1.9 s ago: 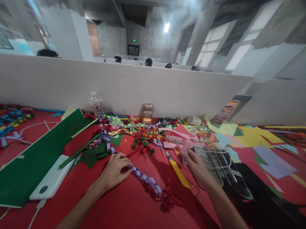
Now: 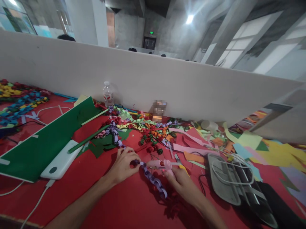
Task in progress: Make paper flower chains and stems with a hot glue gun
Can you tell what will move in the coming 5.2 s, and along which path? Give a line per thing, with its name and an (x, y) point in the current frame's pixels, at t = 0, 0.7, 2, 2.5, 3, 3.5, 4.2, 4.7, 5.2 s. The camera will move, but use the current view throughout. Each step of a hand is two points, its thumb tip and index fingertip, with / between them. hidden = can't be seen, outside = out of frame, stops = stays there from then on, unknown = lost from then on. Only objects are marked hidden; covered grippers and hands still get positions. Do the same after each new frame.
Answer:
pink hot glue gun: (164, 165) (202, 151) (196, 154) stops
small red paper flower: hidden hidden hidden hidden hidden (150, 155) (143, 159) (141, 161) (140, 161)
right hand: (164, 171)/(170, 181) (199, 154)/(196, 159) (154, 152)/(152, 149) (156, 153)/(153, 152) (153, 157)/(151, 158) (153, 156)/(151, 158) (145, 157)/(146, 159) (146, 158)/(144, 159) (146, 161)/(140, 159)

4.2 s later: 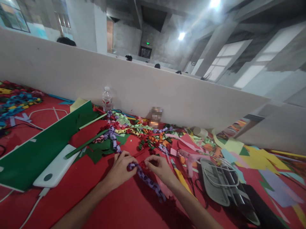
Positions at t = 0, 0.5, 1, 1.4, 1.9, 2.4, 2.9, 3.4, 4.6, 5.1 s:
pink hot glue gun: (190, 159) (190, 159) (190, 159) (190, 159) (190, 159) (189, 162) (193, 158) (175, 168) (168, 174) (167, 174)
small red paper flower: (143, 164) (141, 165) (140, 165) (140, 165) (135, 164) stops
left hand: (134, 167)/(138, 165) (134, 167)/(138, 165) (134, 167)/(138, 165) (133, 167)/(138, 165) (132, 165)/(136, 163) (127, 172)/(131, 170) (138, 177)/(143, 170) (141, 177)/(144, 176) stops
right hand: (144, 162)/(145, 164) (145, 163)/(143, 164) (145, 166)/(139, 164) (144, 166)/(138, 166) (155, 163)/(151, 159) (191, 169)/(193, 169) (188, 162)/(191, 170) (175, 175)/(179, 186) (167, 180)/(173, 189) (167, 181)/(172, 188)

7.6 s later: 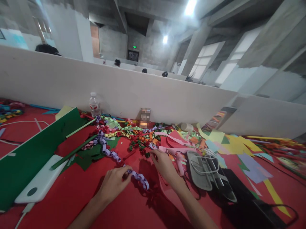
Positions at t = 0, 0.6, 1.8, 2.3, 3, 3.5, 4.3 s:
small red paper flower: hidden (144, 149) (134, 171) stops
left hand: (129, 173)/(133, 172) (130, 173)/(132, 173) (128, 174)/(131, 173) (129, 175)/(130, 174) (126, 174)/(132, 175) (128, 175)/(134, 174) (123, 183)/(128, 182)
right hand: (153, 155)/(149, 156) (146, 150)/(144, 152) (136, 167)/(135, 170) (136, 166)/(135, 169) (137, 168)/(136, 171) stops

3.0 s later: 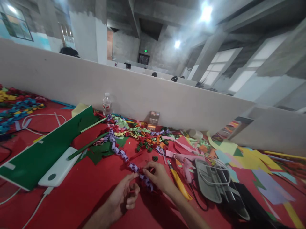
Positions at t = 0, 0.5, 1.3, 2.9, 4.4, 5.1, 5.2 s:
pink hot glue gun: (186, 166) (186, 166) (186, 166) (186, 166) (183, 152) (151, 148) (149, 148)
small red paper flower: (142, 172) (142, 172) (142, 172) (162, 185) stops
left hand: (133, 174)/(139, 176) (136, 175)/(141, 175) (131, 182)/(135, 182) (84, 149)/(87, 147) (112, 154)/(114, 151) (109, 149)/(112, 147) (110, 149)/(113, 147)
right hand: (144, 169)/(143, 172) (145, 170)/(143, 173) (146, 169)/(143, 172) (185, 214)/(183, 200) (179, 154)/(181, 165) (146, 152)/(152, 161) (145, 154)/(149, 160)

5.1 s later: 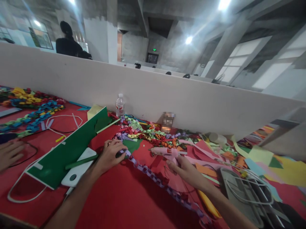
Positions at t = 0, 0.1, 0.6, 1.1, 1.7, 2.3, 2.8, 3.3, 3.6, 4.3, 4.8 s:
pink hot glue gun: (170, 155) (168, 155) (151, 156) (148, 155) (148, 156) (183, 159) (209, 161) (206, 171) (207, 172) (207, 167) (207, 167)
purple paper chain: (149, 173) (149, 173) (148, 174) (147, 174) (148, 173) (148, 173) (153, 179) (153, 179) (153, 178) (151, 177) (150, 176)
right hand: (166, 160)/(173, 169) (165, 161)/(169, 169) (150, 162)/(155, 169) stops

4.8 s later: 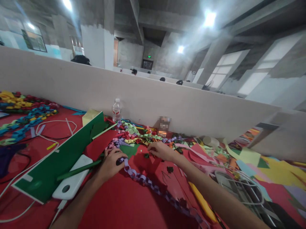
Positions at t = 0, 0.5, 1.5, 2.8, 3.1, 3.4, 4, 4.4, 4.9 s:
purple paper chain: (148, 183) (146, 181) (144, 178) (143, 180) (143, 179) (143, 179) (144, 180) (147, 181) (139, 173)
small green paper flower: (147, 155) (146, 157) (131, 154) (130, 156) (128, 157) (127, 157) (126, 157) (127, 158) (122, 159)
right hand: (152, 151)/(148, 152) (148, 157)/(145, 159) (131, 153)/(133, 156) (130, 155)/(130, 157) (130, 156)/(129, 158) (128, 158)/(126, 159) (129, 160)/(126, 161) (133, 157)/(130, 153) (144, 177)/(144, 176)

